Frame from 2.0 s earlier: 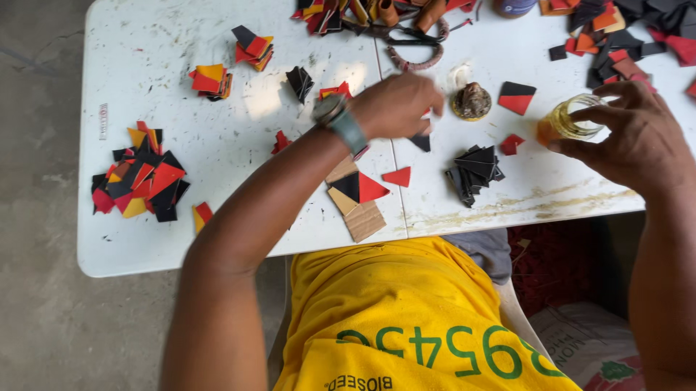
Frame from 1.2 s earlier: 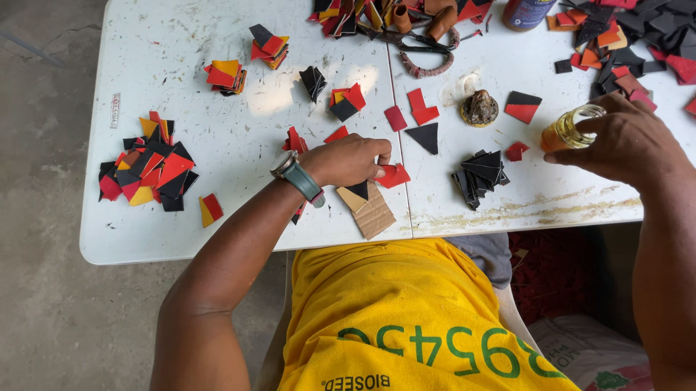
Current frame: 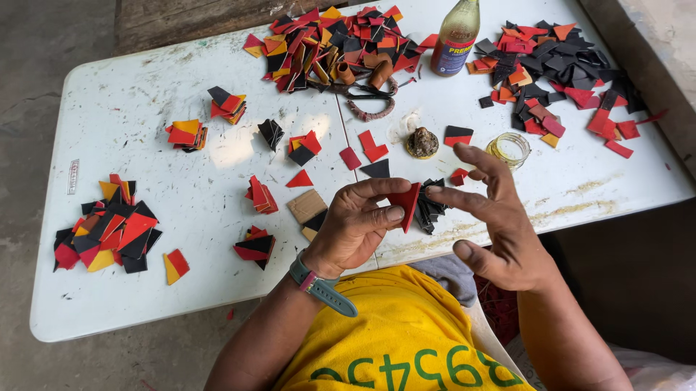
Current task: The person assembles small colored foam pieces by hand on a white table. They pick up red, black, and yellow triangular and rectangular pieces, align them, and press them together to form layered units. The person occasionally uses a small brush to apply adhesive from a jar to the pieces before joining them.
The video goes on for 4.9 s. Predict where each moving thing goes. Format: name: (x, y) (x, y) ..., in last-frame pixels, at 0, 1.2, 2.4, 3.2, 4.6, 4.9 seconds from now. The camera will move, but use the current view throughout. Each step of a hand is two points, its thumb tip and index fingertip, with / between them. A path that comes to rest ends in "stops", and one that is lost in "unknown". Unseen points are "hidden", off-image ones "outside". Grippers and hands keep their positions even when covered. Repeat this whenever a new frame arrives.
glue-crusted jar lid: (422, 142) (422, 142) (422, 142) (422, 142) (509, 150) (513, 143)
larger red foam piece: (406, 204) (402, 197) (398, 209) (390, 220) (342, 211) (342, 211)
left hand: (396, 213)/(403, 184) (392, 209)/(398, 181) (390, 220)/(397, 190) (380, 231)/(386, 200) (468, 190)/(470, 132) (515, 170)/(511, 129)
right hand: (456, 250)/(434, 195) (426, 262)/(415, 217) (427, 258)/(419, 215) (433, 220)/(427, 176) (516, 153)/(514, 130) (521, 152)/(529, 135)

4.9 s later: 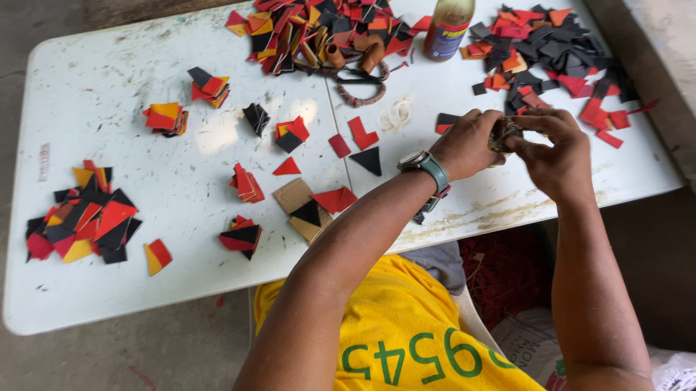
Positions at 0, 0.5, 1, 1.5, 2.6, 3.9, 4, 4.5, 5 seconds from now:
small glass glue jar: (486, 150) (487, 154) (487, 156) (469, 162) stops
glue-crusted jar lid: (503, 135) (509, 139) (493, 146) stops
larger red foam piece: (335, 200) (335, 200) (335, 200) (335, 200) (383, 117) (367, 118) stops
black and tan foam piece: (306, 218) (306, 218) (306, 218) (306, 218) (258, 162) (331, 119) stops
left hand: (504, 162)/(501, 122) (500, 162)/(500, 118) (416, 136)/(396, 66) (268, 241)/(241, 205) (243, 161)/(236, 151) (340, 91)/(336, 79) (327, 84)/(322, 77) (201, 228)/(193, 216) (236, 248)/(234, 231)
right hand: (511, 144)/(519, 127) (493, 153)/(513, 128) (475, 158)/(547, 114) (516, 168)/(552, 149) (390, 117)/(402, 86) (391, 105)/(390, 84) (398, 96)/(394, 83) (382, 141)/(380, 130) (269, 245)/(242, 203)

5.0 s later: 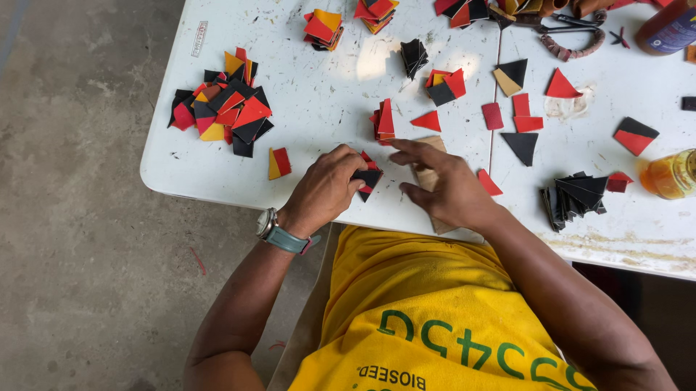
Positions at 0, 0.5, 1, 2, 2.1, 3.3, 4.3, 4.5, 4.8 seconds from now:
small red foam triangle: (488, 184) (488, 184) (488, 184) (488, 184) (488, 184) (447, 169) (479, 161) (506, 156) (506, 158)
black and crimson foam piece: (368, 179) (370, 177) (351, 167) (417, 178) (415, 177) (421, 172) (445, 162) (465, 157) (467, 163)
brown cardboard strip: (432, 179) (432, 179) (432, 179) (438, 196) (438, 196) (471, 189) stops
left hand: (361, 184)/(364, 167) (362, 183)/(358, 175) (345, 167)/(344, 148) (414, 171)/(410, 162) (412, 165)/(409, 161) (414, 172)/(414, 160) (449, 162)/(446, 154) (465, 167)/(467, 146) (476, 171)/(477, 150)
right hand: (403, 191)/(393, 141) (381, 197)/(368, 134) (383, 201)/(377, 144) (441, 237)/(445, 206) (440, 241)/(444, 209) (450, 182)/(464, 149) (473, 178)/(487, 142) (493, 171)/(503, 137) (501, 174)/(502, 145)

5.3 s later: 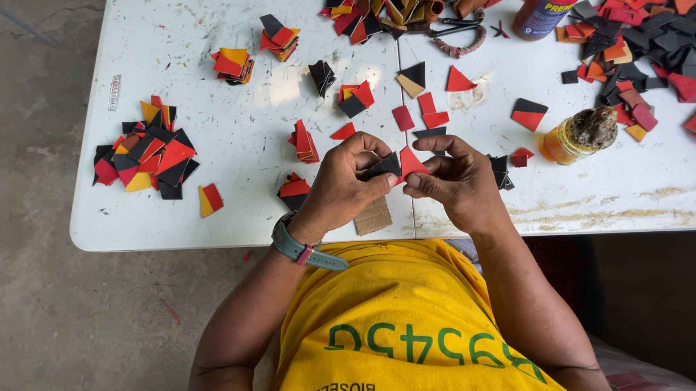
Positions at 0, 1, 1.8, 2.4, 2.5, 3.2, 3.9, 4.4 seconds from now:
small red foam triangle: (411, 163) (415, 182) (407, 181) (403, 165) stops
black and crimson foam piece: (383, 169) (375, 186) (375, 188) (374, 196) (376, 194) (375, 193) (373, 198) hidden
stack of black foam triangles: (499, 172) (499, 172) (499, 172) (499, 172) (499, 172) (499, 172) (499, 172) (484, 177)
left hand: (394, 177)/(389, 155) (382, 187)/(386, 172) (378, 191)/(376, 177) (377, 196)/(377, 182) (378, 196)/(378, 182) (378, 194)/(376, 180) (373, 199)/(373, 185) (433, 200)/(433, 184)
right hand: (415, 177)/(418, 146) (424, 189)/(418, 147) (417, 185)/(413, 178) (405, 171)/(415, 137) (407, 171)/(413, 141) (411, 177)/(409, 158) (564, 151)/(572, 138) (500, 161)/(506, 155)

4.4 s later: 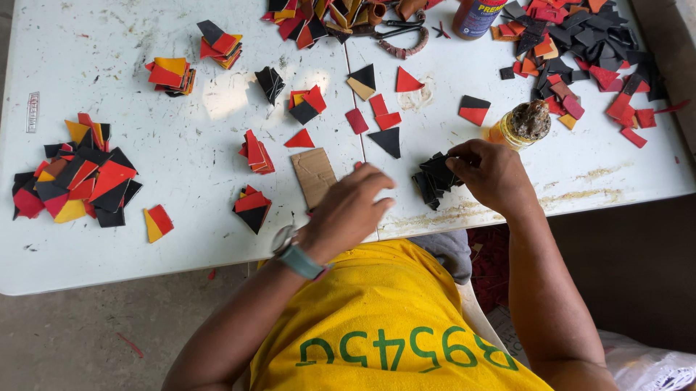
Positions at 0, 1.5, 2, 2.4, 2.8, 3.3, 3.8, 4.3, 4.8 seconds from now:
stack of black foam triangles: (437, 178) (413, 188) (406, 187) (396, 189) (401, 189) (386, 189) (391, 191) (393, 196) (395, 188)
black foam triangle: hidden hidden hidden hidden hidden (341, 193) (375, 214) (361, 225) (361, 225)
black foam triangle: hidden hidden hidden hidden hidden hidden hidden (395, 215) (430, 197)
left hand: (391, 205)/(390, 189) (404, 194)/(409, 161) (400, 193)/(393, 182) (378, 185)/(379, 172) (390, 194)/(387, 189) (344, 192)/(349, 184) (378, 218)/(376, 208) (371, 189)/(393, 186) (356, 184)/(368, 160)
right hand: (451, 161)/(456, 155) (426, 180)/(429, 176) (414, 181)/(416, 165) (404, 182)/(406, 168) (401, 193)/(403, 169) (396, 192)/(397, 168) (397, 191)/(394, 173) (407, 225)/(409, 224) (436, 200)/(435, 185)

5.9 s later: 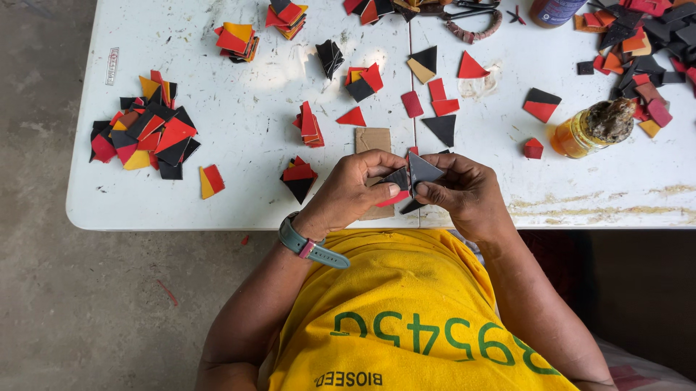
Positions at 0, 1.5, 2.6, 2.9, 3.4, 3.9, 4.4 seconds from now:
black and crimson foam piece: (393, 186) (396, 180) (404, 184) (402, 185) (397, 180) (432, 176) (489, 201)
black foam triangle: (423, 172) (422, 170) (420, 173) (417, 175) (421, 171) (457, 170) (505, 211)
left hand: (397, 188)/(405, 165) (404, 184)/(404, 161) (404, 177)/(408, 167) (404, 173)/(405, 169) (409, 171)/(406, 166) (433, 183)/(438, 160) (493, 212)/(486, 208)
right hand: (420, 188)/(420, 166) (417, 187)/(421, 163) (425, 174)/(421, 171) (422, 175)/(419, 171) (417, 173)/(421, 170) (455, 190)/(460, 151) (505, 218)/(504, 209)

